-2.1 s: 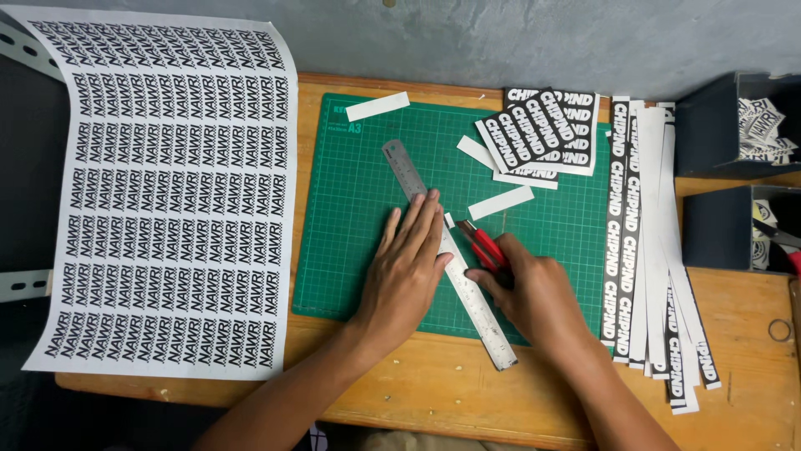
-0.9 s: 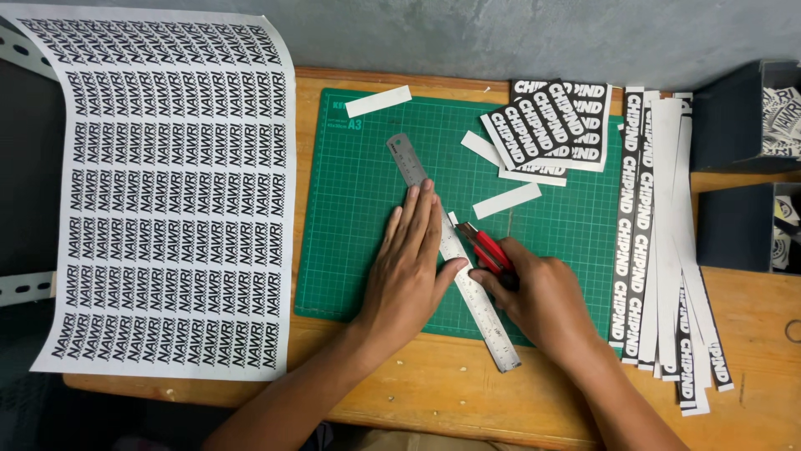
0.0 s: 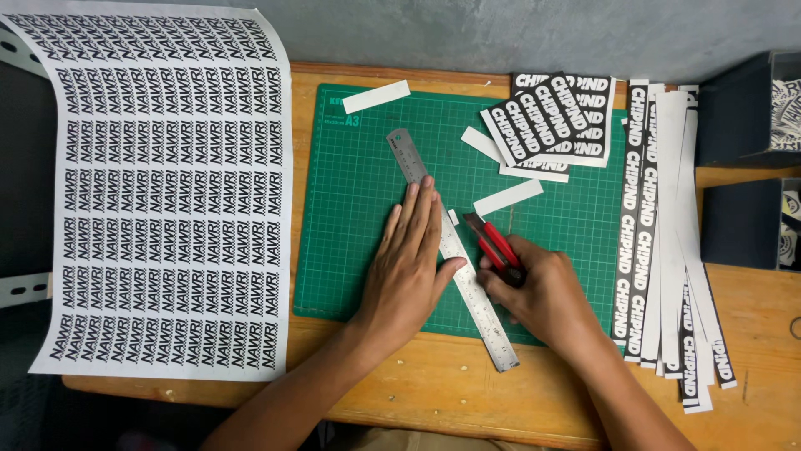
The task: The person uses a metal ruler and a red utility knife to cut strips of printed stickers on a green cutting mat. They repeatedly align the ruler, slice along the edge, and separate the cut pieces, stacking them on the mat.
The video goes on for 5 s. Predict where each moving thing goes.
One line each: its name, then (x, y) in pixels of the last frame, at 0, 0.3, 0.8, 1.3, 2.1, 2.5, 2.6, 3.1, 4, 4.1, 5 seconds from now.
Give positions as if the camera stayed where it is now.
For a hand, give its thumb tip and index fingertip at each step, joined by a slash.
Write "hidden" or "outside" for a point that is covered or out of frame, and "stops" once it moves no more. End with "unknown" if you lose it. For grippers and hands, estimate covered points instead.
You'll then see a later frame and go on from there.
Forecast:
red utility knife: (494, 244) (493, 246) (494, 245) (494, 245) (492, 246) (491, 245) (492, 245) (491, 244) (488, 236) (476, 237) (488, 275)
left hand: (466, 258)/(438, 195) (466, 258)/(440, 194) (466, 260)/(440, 200) (465, 261)/(441, 205) (465, 261)/(441, 203) (465, 261)/(442, 204) (468, 260)/(442, 205) (468, 261)/(443, 204) (468, 262)/(437, 212) (466, 261)/(438, 214) (452, 260)/(441, 227)
right hand: (483, 281)/(488, 273) (486, 281)/(492, 279) (485, 281)/(491, 278) (485, 280)/(492, 272) (486, 280)/(492, 269) (487, 279)/(493, 266) (486, 279)/(493, 268) (486, 279)/(493, 265) (481, 271)/(487, 219) (474, 263)/(476, 210) (494, 301)/(488, 249)

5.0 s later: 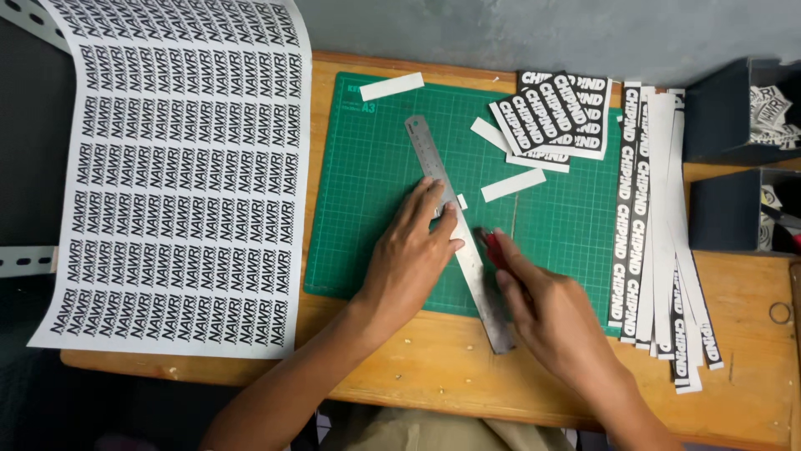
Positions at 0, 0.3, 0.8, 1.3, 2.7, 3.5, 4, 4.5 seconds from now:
metal ruler: (461, 234) (458, 248) (456, 247) (456, 248) (457, 247) (456, 246) (487, 226) (488, 227)
red utility knife: (497, 254) (508, 207) (485, 225) (483, 229) (482, 207) (479, 217) (507, 210) (509, 209)
CHIPIND sticker strip: (442, 210) (439, 212) (439, 211) (436, 211) (429, 207) (418, 219) (431, 217) (427, 227)
small white paper offcut: (462, 202) (462, 202) (464, 201) (464, 200) (464, 185) (502, 173) stops
left hand: (461, 242)/(452, 209) (456, 248)/(442, 221) (436, 227)/(442, 210) (410, 226)/(443, 204) (411, 230)/(438, 208) (407, 222)/(424, 172) (421, 241)/(451, 182) (422, 243)/(458, 193)
right hand: (503, 278)/(496, 231) (512, 231)/(513, 191) (491, 247)/(482, 205) (489, 256)/(484, 205) (493, 231)/(483, 186) (458, 271)/(486, 195) (492, 254)/(525, 181) (489, 254)/(526, 180)

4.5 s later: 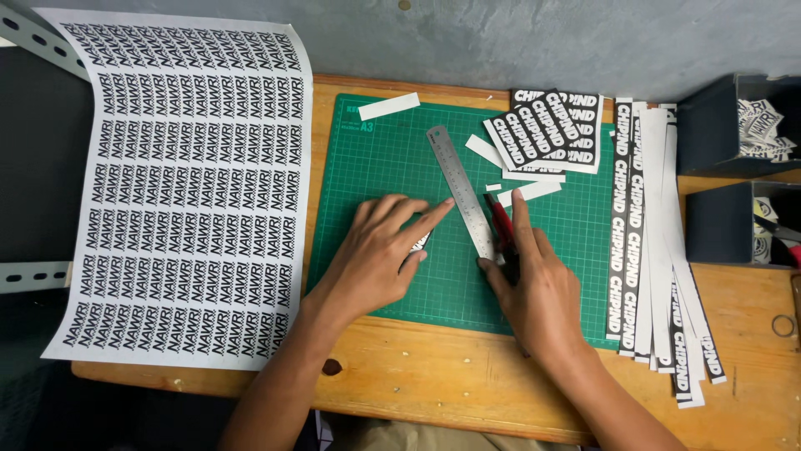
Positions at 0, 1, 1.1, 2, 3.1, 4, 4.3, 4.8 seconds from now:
red utility knife: (501, 223) (473, 257) (472, 253) (620, 216) outside (527, 224) (492, 231) (490, 230)
CHIPIND sticker strip: (421, 241) (420, 235) (417, 234) (563, 247) outside hidden hidden hidden
CHIPIND sticker strip: (388, 106) (388, 106) (388, 106) (388, 106) (388, 106) (388, 106) (388, 113) (409, 160)
left hand: (416, 256)/(450, 207) (426, 242)/(437, 233) (419, 241)/(430, 231) (519, 254)/(519, 245) (774, 246)/outside (418, 152)/(426, 123) (396, 141)/(400, 101) (416, 175)/(413, 128)
right hand: (483, 267)/(516, 194) (473, 276)/(468, 241) (472, 275)/(468, 246) (596, 240)/(614, 206) outside (513, 246)/(527, 215) (481, 253)/(489, 221) (483, 252)/(493, 222)

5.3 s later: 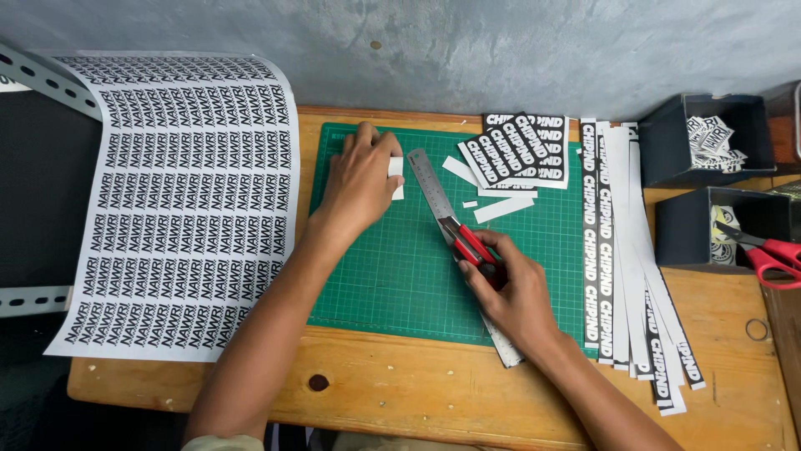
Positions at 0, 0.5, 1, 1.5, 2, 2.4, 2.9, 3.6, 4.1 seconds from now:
metal ruler: (463, 257) (463, 257) (463, 257) (465, 260) (468, 258) (467, 258) (448, 264) (456, 277) (464, 292)
red utility knife: (469, 247) (504, 245) (525, 230) (537, 233) (497, 244) (489, 241) (477, 242) (482, 248) (483, 247)
CHIPIND sticker strip: (394, 173) (467, 252) (474, 248) (499, 258) (458, 272) (455, 271) (439, 273) (447, 270) hidden
left hand: (396, 183)/(395, 159) (468, 266)/(448, 272) (448, 247)/(447, 238) (442, 262)/(447, 224) (473, 286)/(456, 229) (482, 302)/(455, 218) (473, 305)/(438, 216) (476, 323)/(451, 230) (484, 325)/(458, 240)
right hand: (465, 268)/(473, 238) (491, 255)/(495, 234) (500, 252)/(526, 221) (529, 255)/(543, 225) (486, 269)/(500, 236) (480, 264)/(496, 232) (464, 266)/(480, 233) (471, 271)/(487, 234) (471, 270)/(485, 236)

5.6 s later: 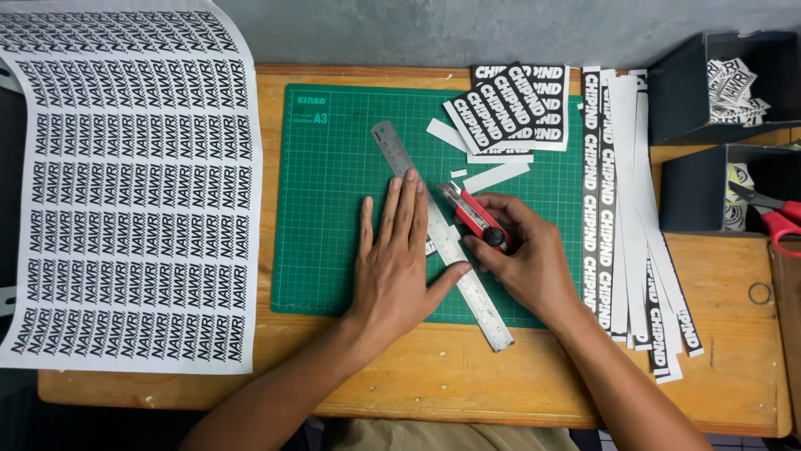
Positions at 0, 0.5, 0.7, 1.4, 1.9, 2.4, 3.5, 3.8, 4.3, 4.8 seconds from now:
red utility knife: (474, 215) (476, 216) (476, 217) (476, 216) (485, 207) (483, 214) (463, 259) (487, 278) (473, 205) (479, 205)
left hand: (472, 268)/(423, 186) (472, 267)/(425, 187) (472, 266)/(425, 185) (473, 266)/(430, 192) (475, 266)/(443, 226) (477, 278)/(443, 230) (446, 282)/(451, 247) (462, 289)/(446, 248) (452, 278)/(427, 223) (440, 262)/(435, 207)
right hand: (463, 241)/(470, 203) (464, 240)/(472, 204) (466, 241)/(472, 204) (467, 240)/(474, 204) (472, 236)/(481, 200) (473, 241)/(482, 199) (475, 285)/(466, 237) (492, 308)/(489, 252) (467, 230)/(477, 172) (474, 229)/(503, 158)

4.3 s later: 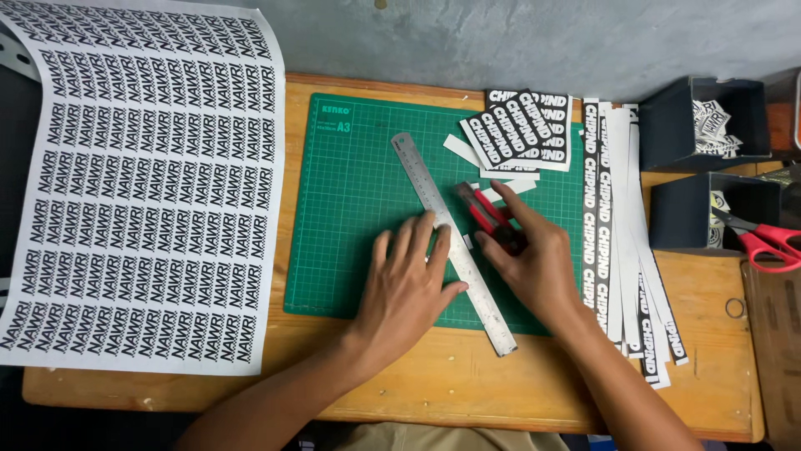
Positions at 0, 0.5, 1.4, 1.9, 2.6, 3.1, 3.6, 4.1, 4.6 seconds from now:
metal ruler: (454, 244) (454, 245) (454, 245) (451, 245) (429, 258) stops
red utility knife: (488, 215) (493, 215) (502, 219) (495, 232) (540, 208) (800, 188) outside (571, 201) (564, 195)
CHIPIND sticker strip: (447, 252) (455, 250) (463, 249) (468, 250) (505, 210) (761, 171) (800, 213) hidden hidden
left hand: (465, 284)/(446, 230) (456, 268)/(454, 215) (448, 256)/(462, 226) (461, 262)/(458, 228) (489, 271)/(489, 212) (630, 318)/(644, 256) (763, 284)/outside (494, 178)/(502, 146) (506, 152)/(501, 148)
right hand: (481, 239)/(494, 185) (488, 238)/(518, 174) (495, 242)/(520, 177) (491, 259)/(505, 187) (525, 236)/(556, 166) (762, 208)/outside outside (560, 222)/(578, 179) (551, 214)/(569, 174)

